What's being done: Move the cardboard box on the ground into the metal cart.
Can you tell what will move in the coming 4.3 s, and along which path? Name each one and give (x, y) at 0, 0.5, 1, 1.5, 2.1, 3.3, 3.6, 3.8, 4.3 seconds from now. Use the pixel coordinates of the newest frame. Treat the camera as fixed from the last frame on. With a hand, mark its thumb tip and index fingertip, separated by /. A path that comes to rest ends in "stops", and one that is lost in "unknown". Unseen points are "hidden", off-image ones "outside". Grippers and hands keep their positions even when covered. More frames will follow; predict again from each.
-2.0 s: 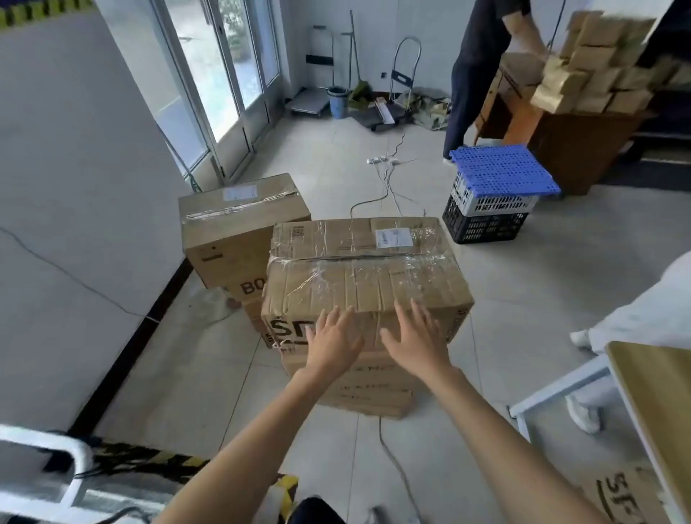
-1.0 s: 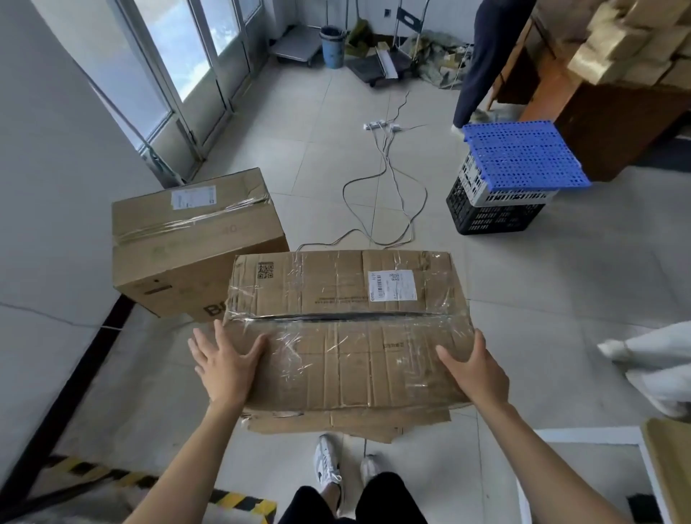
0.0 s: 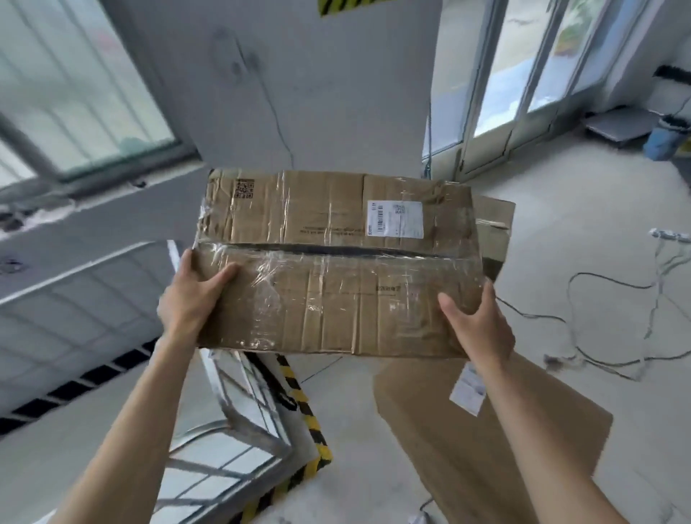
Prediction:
worn cardboard box covered in clear tape: (339, 263) (36, 334) (29, 374) (131, 392) (186, 428) (185, 353) stops
left hand: (236, 262)/(194, 249) outside outside (27, 413)/(10, 422) (114, 462)/(98, 467) (147, 391)/(138, 375) (142, 386)/(140, 372) (136, 376)/(131, 366) (113, 371)/(121, 348)
right hand: (441, 295)/(485, 278) (128, 318)/(188, 279) (82, 339)/(128, 315) (158, 365)/(192, 349) (215, 404)/(235, 387) (207, 349)/(213, 335) (201, 363)/(209, 350) (176, 371)/(189, 356) (139, 359)/(168, 340)

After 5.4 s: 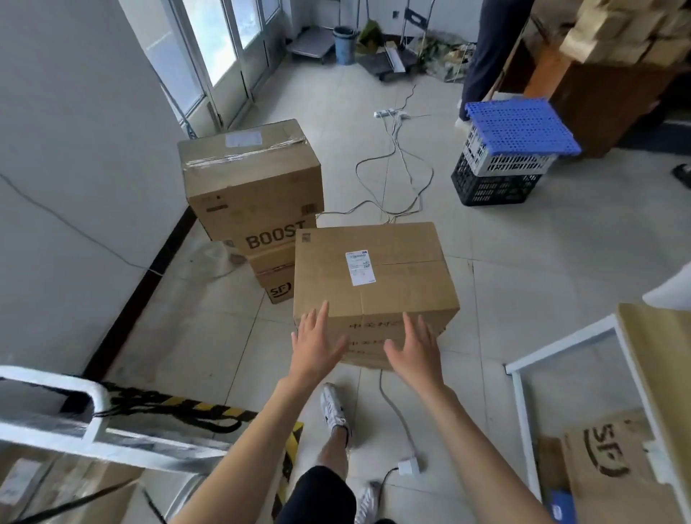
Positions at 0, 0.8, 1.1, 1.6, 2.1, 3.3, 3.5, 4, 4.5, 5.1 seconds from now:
smooth cardboard box with white label: (374, 281) (374, 281) (368, 288) (365, 292) (289, 264) outside outside outside outside outside
left hand: (347, 334)/(322, 301) (334, 297)/(311, 282) (327, 284)/(295, 272) (320, 281)/(289, 279) (235, 277)/(181, 281) unknown
right hand: (389, 338)/(408, 311) (406, 300)/(420, 283) (418, 285)/(432, 268) (420, 269)/(446, 259) (365, 233)/(391, 210) outside outside outside/(92, 492) (141, 509)/(154, 456) (177, 505)/(167, 484)

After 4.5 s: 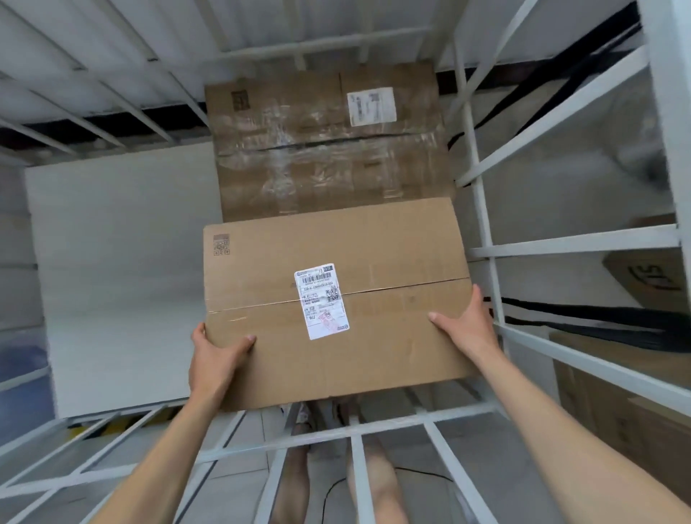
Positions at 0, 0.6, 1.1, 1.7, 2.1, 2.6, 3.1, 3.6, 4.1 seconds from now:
smooth cardboard box with white label: (340, 300) (352, 300) (352, 296) (380, 310) stops
dented cardboard box with white label and QR code: outside outside outside outside outside outside outside outside (651, 423)
left hand: (252, 333)/(211, 323) (286, 329)/(251, 314) (284, 331)/(270, 299) (301, 409)/(310, 329) outside unknown
right hand: (428, 312)/(477, 283) (413, 324)/(423, 294) (400, 317)/(413, 284) (396, 407)/(448, 335) outside outside outside outside outside

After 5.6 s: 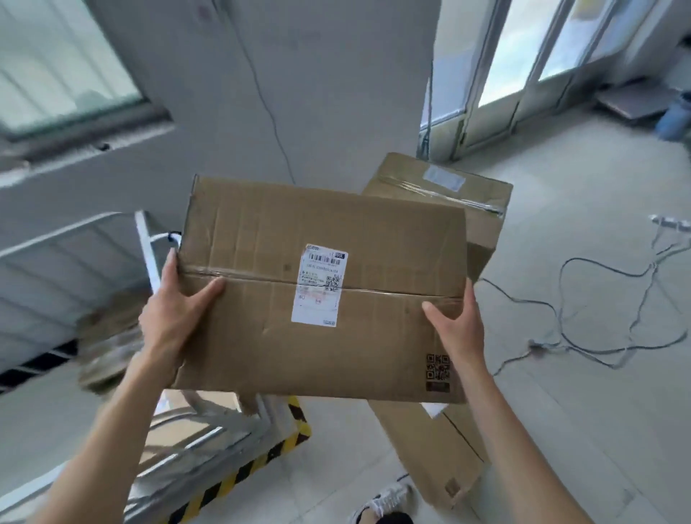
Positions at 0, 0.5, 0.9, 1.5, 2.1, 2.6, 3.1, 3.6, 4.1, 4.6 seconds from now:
dented cardboard box with white label and QR code: (322, 290) outside outside outside outside outside outside outside (4, 429) outside
left hand: (221, 278)/(170, 250) outside outside outside outside outside outside outside outside outside/(4, 422)
right hand: (424, 303)/(464, 277) (89, 357)/(151, 294) outside outside outside outside outside/(26, 390) (46, 425)/(63, 402) (47, 456)/(58, 427) (47, 416)/(63, 392)

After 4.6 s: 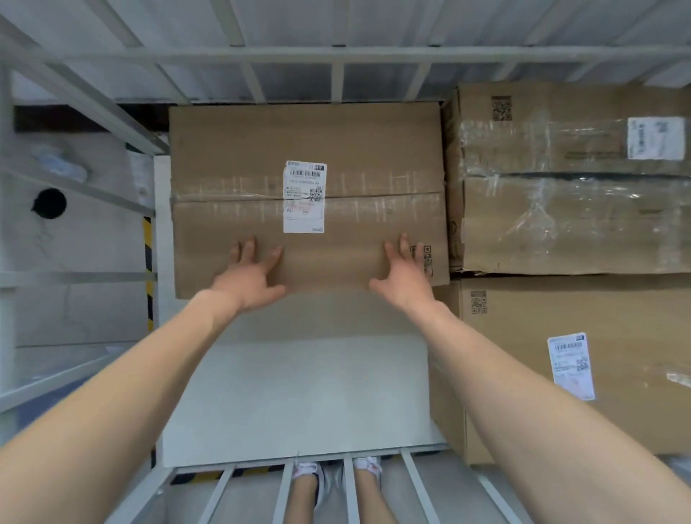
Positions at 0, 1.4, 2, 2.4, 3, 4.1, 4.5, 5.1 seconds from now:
dented cardboard box with white label and QR code: (308, 199) (367, 326) stops

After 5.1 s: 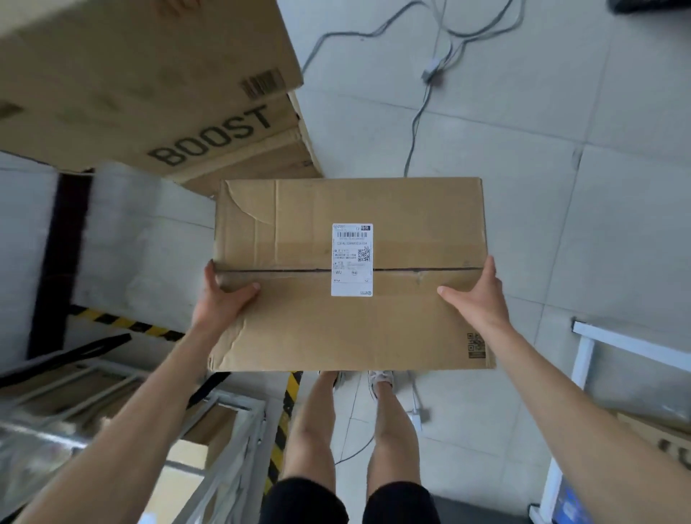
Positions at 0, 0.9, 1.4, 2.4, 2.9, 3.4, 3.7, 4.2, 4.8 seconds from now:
cardboard box with dark taped seam and white label: (351, 274) hidden hidden outside outside outside outside outside outside

